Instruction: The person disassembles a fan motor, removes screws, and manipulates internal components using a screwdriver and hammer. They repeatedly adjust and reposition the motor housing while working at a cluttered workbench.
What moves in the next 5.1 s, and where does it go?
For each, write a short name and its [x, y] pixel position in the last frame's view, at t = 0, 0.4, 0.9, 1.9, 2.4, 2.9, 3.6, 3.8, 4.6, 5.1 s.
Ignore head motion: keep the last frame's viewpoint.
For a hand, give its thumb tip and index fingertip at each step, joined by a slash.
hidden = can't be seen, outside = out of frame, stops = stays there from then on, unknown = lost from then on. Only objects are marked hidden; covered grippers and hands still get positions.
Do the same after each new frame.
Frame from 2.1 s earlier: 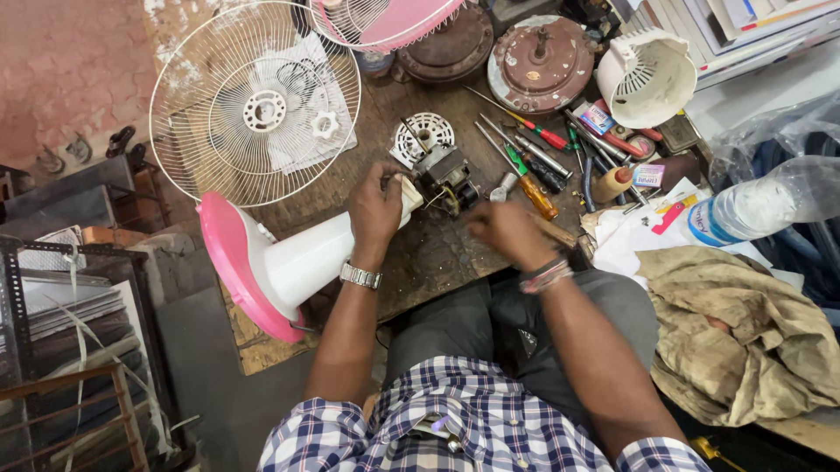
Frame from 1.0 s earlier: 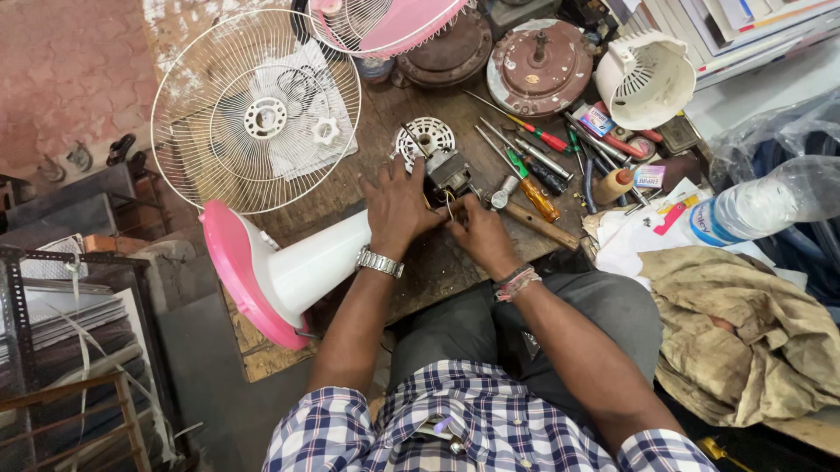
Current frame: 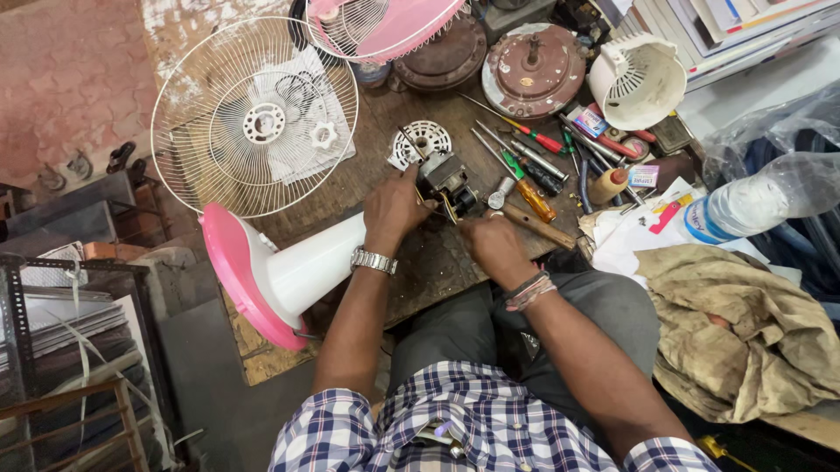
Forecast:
long black-handled screwdriver: [524, 164] [524, 164] [524, 164] [524, 164] [528, 161] [526, 196] [528, 226] [526, 228] [498, 194] [510, 211]
left hand: [436, 208]/[414, 170] [434, 203]/[414, 163] [413, 234]/[383, 183] [429, 197]/[419, 172] [439, 199]/[423, 171] [432, 190]/[425, 163] [434, 208]/[417, 170] [433, 204]/[415, 167] [393, 214]/[394, 189] [402, 251]/[405, 200]
right hand: [464, 236]/[463, 230] [466, 235]/[462, 225] [508, 231]/[508, 213] [544, 195]/[537, 184] [553, 176]/[552, 169] [552, 204]/[537, 200] [507, 254]/[511, 243] [507, 259]/[511, 246] [473, 213]/[485, 208] [488, 232]/[491, 224]

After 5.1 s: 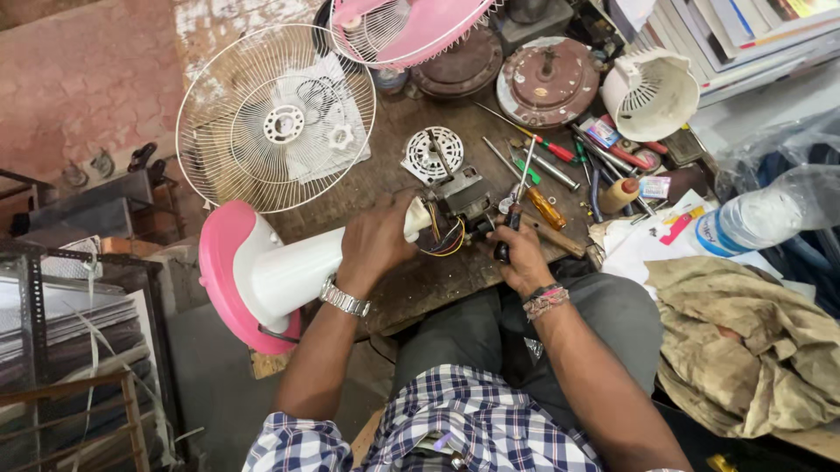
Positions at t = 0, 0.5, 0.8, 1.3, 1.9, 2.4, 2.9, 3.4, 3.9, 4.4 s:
pink and white fan stand with motor: [322, 258] [312, 245] [310, 226] [321, 208] [314, 213] [304, 211] [310, 211] [318, 213] [319, 216] [315, 225]
long black-handled screwdriver: [516, 207] [542, 192] [539, 175] [533, 168] [536, 159] [538, 163] [519, 167] [555, 173] [533, 193] [532, 182]
left hand: [408, 246]/[412, 194] [415, 228]/[422, 188] [414, 212]/[417, 182] [421, 170]/[427, 160] [422, 202]/[425, 147] [382, 214]/[378, 162] [387, 212]/[378, 170] [417, 200]/[406, 174] [402, 221]/[401, 189] [399, 210]/[396, 180]
right hand: [493, 230]/[497, 221] [514, 232]/[518, 215] [510, 207]/[515, 190] [504, 199]/[511, 184] [507, 198]/[511, 177] [505, 200]/[515, 184] [486, 196]/[504, 189] [526, 195]/[540, 194] [504, 209]/[513, 208] [499, 201]/[510, 198]

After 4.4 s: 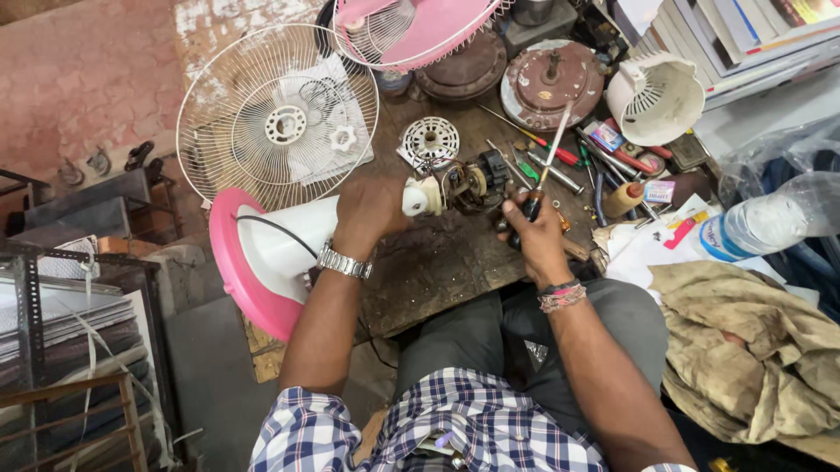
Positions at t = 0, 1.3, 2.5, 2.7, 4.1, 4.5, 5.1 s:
pink and white fan stand with motor: [322, 227] [332, 209] [334, 220] stops
long black-handled screwdriver: [539, 186] [547, 183] [569, 157] [569, 157] [537, 163] [532, 155] [535, 155]
left hand: [406, 213]/[403, 183] [474, 212]/[474, 145] [475, 216]/[468, 149] [476, 215]/[468, 149] [478, 219]/[464, 154] [474, 216]/[469, 158] [470, 221]/[468, 157]
right hand: [506, 205]/[518, 202] [542, 209]/[564, 185] [562, 159]/[613, 111] [559, 160]/[608, 112] [566, 113]/[555, 116] [563, 96]/[548, 119] [553, 108]/[552, 84]

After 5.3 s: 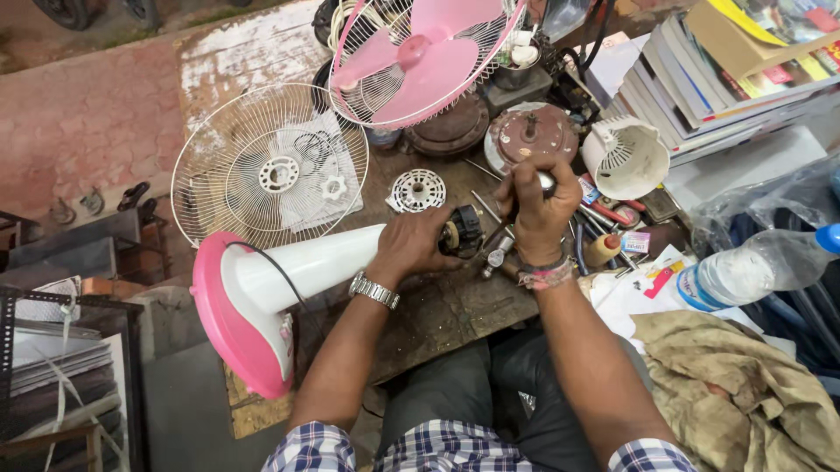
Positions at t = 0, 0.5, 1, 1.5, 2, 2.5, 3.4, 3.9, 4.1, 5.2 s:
long black-handled screwdriver: [511, 218] [514, 217] [510, 215] [519, 217] [516, 219] [519, 224] [544, 216] [539, 220] [536, 221] [510, 225]
right hand: [523, 160]/[519, 163] [526, 174]/[516, 174] [510, 180]/[510, 164] [535, 171]/[522, 163] [526, 175]/[508, 178] [521, 182]/[519, 186] [587, 174]/[578, 179] [571, 185]/[560, 189] [565, 186]/[556, 191] [518, 187]/[511, 179]

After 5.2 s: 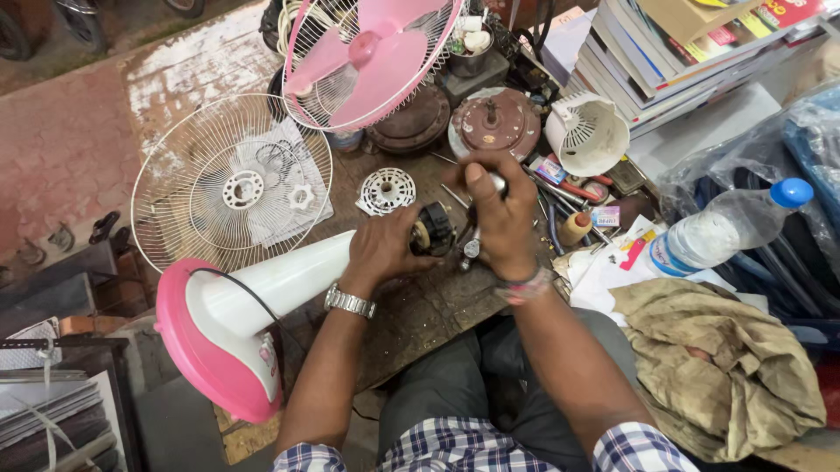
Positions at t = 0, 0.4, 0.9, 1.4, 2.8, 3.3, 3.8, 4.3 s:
right hand: [476, 178]/[471, 170] [489, 176]/[480, 170] [467, 192]/[469, 177] [493, 178]/[490, 155] [474, 183]/[477, 167] [469, 171]/[475, 171] [477, 185]/[474, 172] [476, 185]/[476, 165]

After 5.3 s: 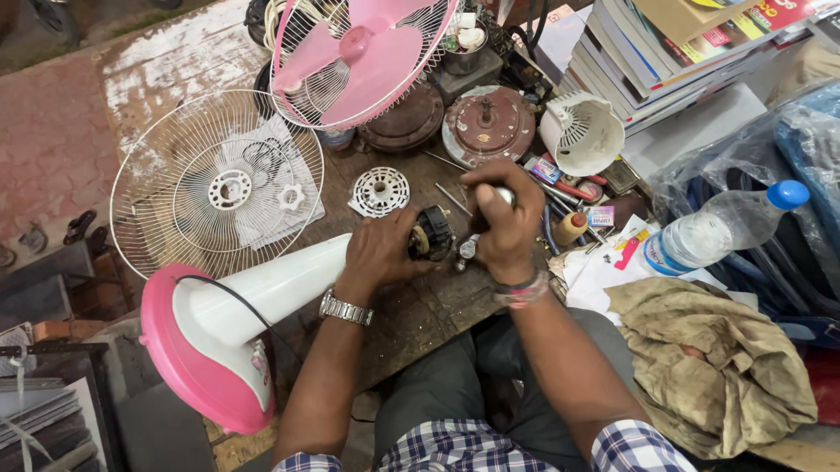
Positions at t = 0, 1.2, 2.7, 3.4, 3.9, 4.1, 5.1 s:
long black-handled screwdriver: [479, 223] [478, 209] [455, 223] [437, 228] [431, 246] [431, 243] [438, 235]
left hand: [436, 268]/[419, 206] [415, 264]/[414, 211] [412, 267]/[419, 198] [413, 268]/[420, 200] [417, 265]/[423, 208] [422, 263]/[430, 211] [423, 271]/[426, 208]
right hand: [483, 182]/[468, 177] [486, 175]/[488, 157] [452, 211]/[452, 179] [418, 217]/[426, 205] [420, 226]/[418, 226] [415, 233]/[413, 235] [449, 213]/[439, 206]

